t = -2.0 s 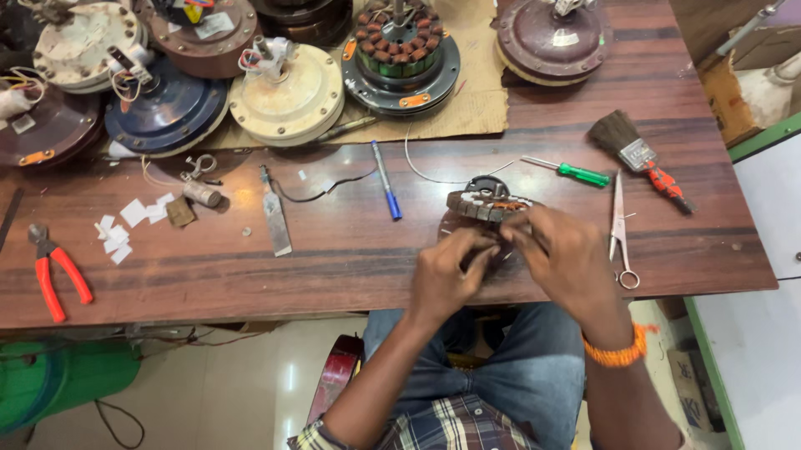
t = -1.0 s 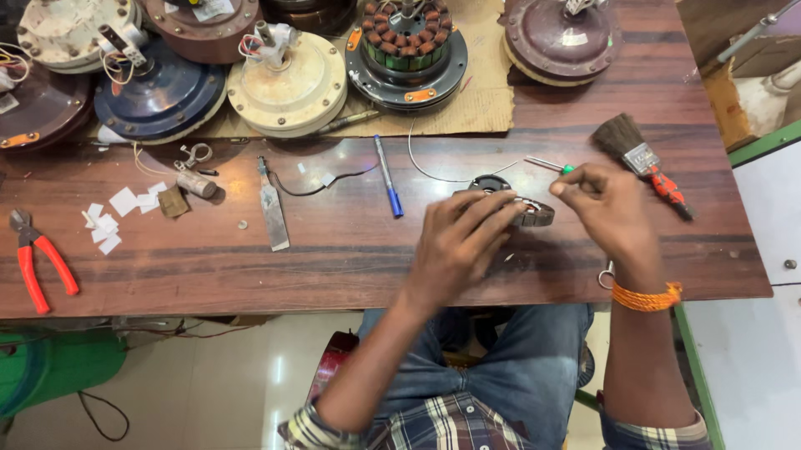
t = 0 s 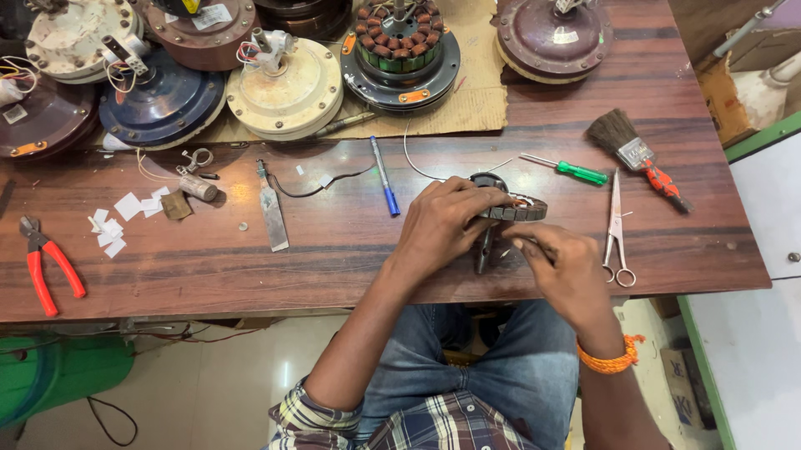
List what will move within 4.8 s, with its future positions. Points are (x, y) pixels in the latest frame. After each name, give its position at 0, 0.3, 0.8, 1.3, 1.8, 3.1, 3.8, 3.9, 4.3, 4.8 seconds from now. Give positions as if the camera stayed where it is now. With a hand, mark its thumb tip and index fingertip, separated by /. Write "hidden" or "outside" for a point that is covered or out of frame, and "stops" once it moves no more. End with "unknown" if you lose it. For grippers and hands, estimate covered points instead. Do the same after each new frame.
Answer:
thin copper winding wire: (509, 238) (507, 245) (506, 275) (495, 184) (539, 184) (493, 259) (494, 195) (498, 189) (532, 177) (545, 204)
left hand: (492, 225)/(507, 194) (479, 240)/(514, 220) (475, 251)/(484, 239) (492, 231)/(489, 230) (495, 230)/(489, 225) (473, 247)/(501, 234) (488, 230)/(480, 228) (489, 229)/(483, 227) (501, 217)/(493, 213) (504, 226)/(512, 192)
right hand: (518, 242)/(512, 227) (515, 253)/(505, 239) (512, 279)/(518, 269) (500, 183)/(503, 178) (544, 183)/(548, 182) (500, 260)/(504, 256) (497, 194)/(506, 192) (506, 190)/(512, 184) (536, 176)/(543, 173) (551, 204)/(548, 205)

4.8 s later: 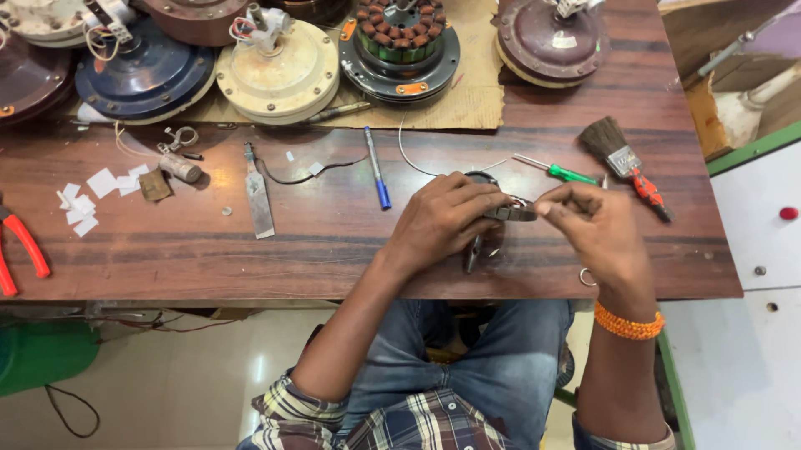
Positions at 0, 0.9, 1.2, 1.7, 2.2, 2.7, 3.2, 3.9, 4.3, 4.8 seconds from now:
thin copper winding wire: (534, 206) (513, 220) (492, 234) (491, 238) (498, 264) (495, 188) (497, 174) (526, 209) (516, 218) (488, 239)
left hand: (494, 226)/(504, 192) (486, 226)/(502, 193) (485, 227)/(501, 193) (460, 243)/(497, 230) (459, 239)/(472, 226) (479, 222)/(470, 219) (490, 223)/(477, 223) (492, 230)/(510, 196) (495, 232)/(510, 199) (484, 228)/(514, 201)
right hand: (540, 207)/(537, 207) (523, 224)/(522, 212) (508, 242)/(503, 233) (500, 252)/(493, 237) (504, 269)/(508, 259) (500, 188)/(507, 185) (505, 175)/(511, 169) (534, 211)/(536, 213) (523, 217)/(524, 215) (499, 246)/(499, 239)

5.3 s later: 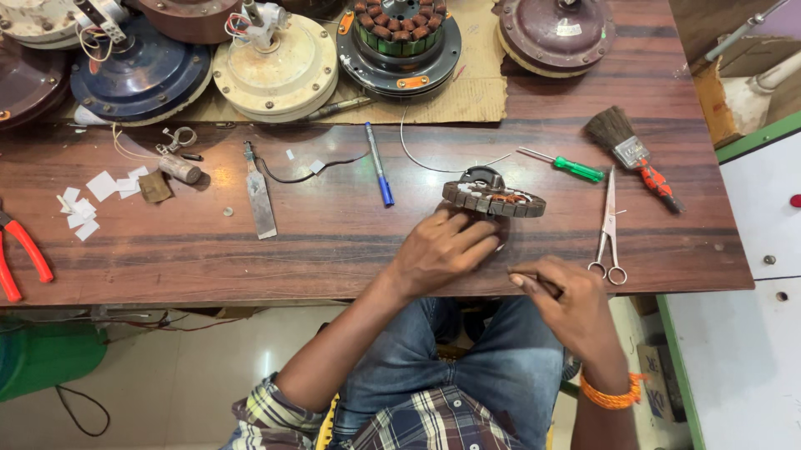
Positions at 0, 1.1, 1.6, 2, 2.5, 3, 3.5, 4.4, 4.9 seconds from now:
thin copper winding wire: (509, 274) (551, 187) (508, 244) (492, 248) (511, 267) (502, 177) (521, 177) (519, 235) (479, 256)
left hand: (482, 249)/(489, 237) (501, 238)/(497, 225) (490, 227)/(503, 196) (477, 248)/(506, 231) (484, 239)/(485, 231) (488, 221)/(488, 219) (497, 209)/(489, 206) (482, 224)/(499, 191) (477, 252)/(501, 231)
right hand: (515, 279)/(518, 269) (557, 185)/(563, 183) (512, 245)/(518, 237) (493, 247)/(496, 243) (515, 268)/(520, 260) (509, 176)/(516, 173) (525, 175)/(532, 175) (530, 240)/(531, 233) (488, 260)/(490, 250)

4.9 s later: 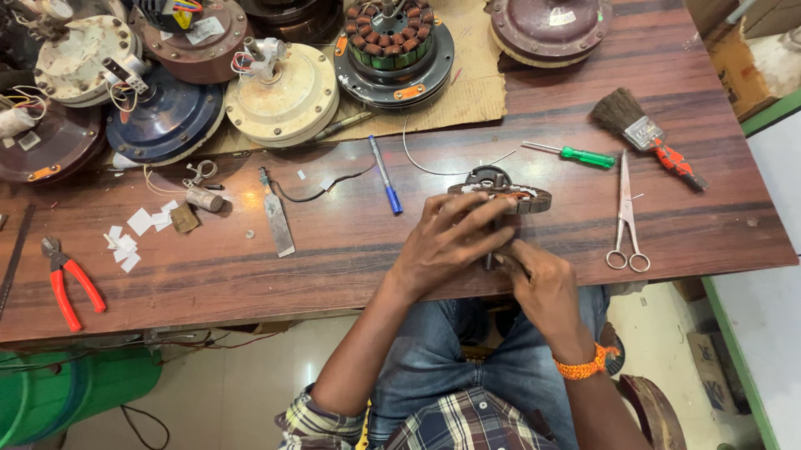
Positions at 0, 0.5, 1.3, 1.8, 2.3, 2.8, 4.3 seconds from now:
thin copper winding wire: (497, 254) (528, 272) (531, 161) (588, 154) (518, 253) (506, 251) (531, 166)
left hand: (492, 251)/(514, 228) (496, 242)/(496, 231) (504, 211)/(500, 215) (500, 222)/(517, 189) (495, 222)/(514, 186) (485, 221)/(511, 180) (508, 213)/(501, 209)
right hand: (506, 257)/(507, 247) (539, 280)/(535, 264) (533, 159)/(540, 153) (594, 154)/(593, 153) (522, 255)/(526, 247) (517, 256)/(516, 245) (537, 165)/(539, 159)

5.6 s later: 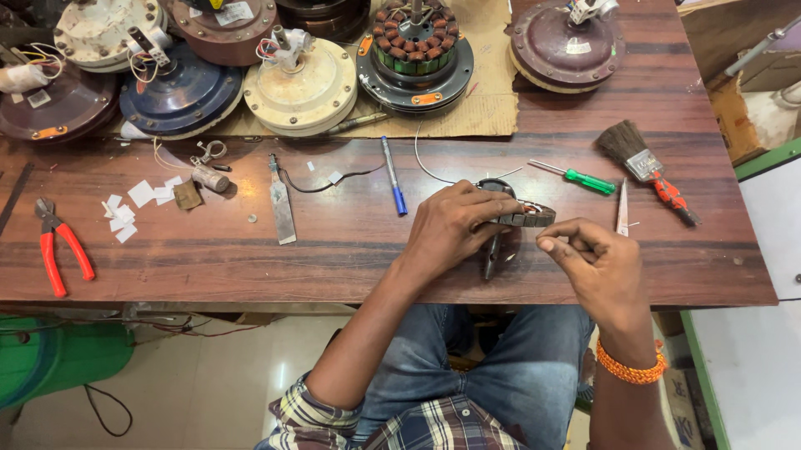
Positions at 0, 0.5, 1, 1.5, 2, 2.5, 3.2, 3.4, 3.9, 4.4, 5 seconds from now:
thin copper winding wire: (537, 240) (534, 237) (506, 257) (494, 260) (513, 221) (523, 185) (564, 217) (529, 249) (498, 267) (516, 239) (516, 207)
left hand: (504, 230)/(521, 201) (503, 231)/(523, 204) (480, 237)/(520, 212) (474, 252)/(498, 238) (501, 249)/(491, 239) (500, 230)/(497, 231) (504, 233)/(517, 204) (500, 233)/(516, 203) (492, 257)/(511, 242) (495, 253)/(488, 245) (502, 241)/(499, 239)
right hand: (546, 241)/(549, 238) (541, 239)/(538, 235) (515, 261)/(514, 255) (502, 263)/(503, 256) (519, 223)/(530, 221) (526, 186)/(534, 183) (576, 220)/(574, 219) (541, 251)/(543, 243) (508, 271)/(509, 266) (520, 240)/(531, 234) (519, 206)/(528, 202)

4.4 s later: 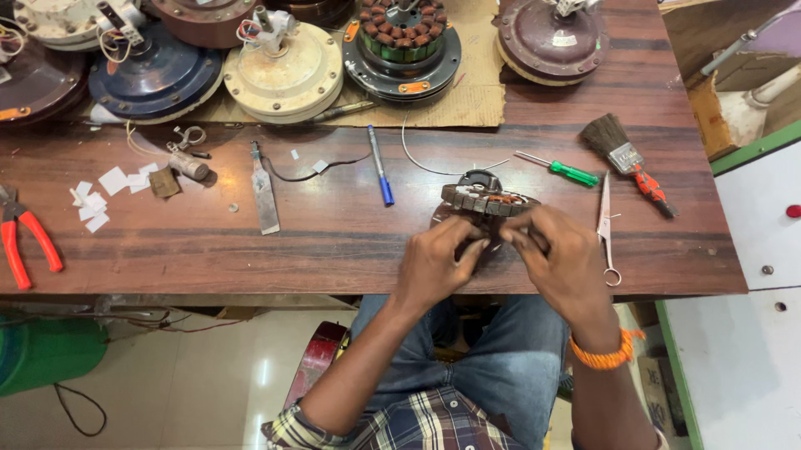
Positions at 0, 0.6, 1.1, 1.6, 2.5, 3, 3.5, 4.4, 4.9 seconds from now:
slotted metal fan stator with copper coils: (491, 201) (489, 199) (494, 201) (501, 203) (497, 205) (475, 207) (480, 208) (472, 205) (481, 207)
thin copper winding wire: (502, 230) (502, 198) (502, 177) (540, 176) (497, 244) (451, 249) (454, 258) (475, 190) (498, 173)
left hand: (481, 245)/(474, 237) (488, 233)/(485, 230) (496, 225)/(494, 222) (501, 221)/(491, 222) (486, 222)/(508, 193) (437, 218)/(463, 192) (443, 239)/(467, 228) (467, 232)/(465, 235) (470, 225)/(466, 230)
right hand: (506, 231)/(517, 225) (505, 197)/(514, 193) (509, 178)/(515, 171) (545, 175)/(554, 171) (506, 250)/(504, 243) (453, 257)/(458, 253) (461, 264)/(463, 257) (480, 194)/(484, 185) (502, 175)/(508, 170)

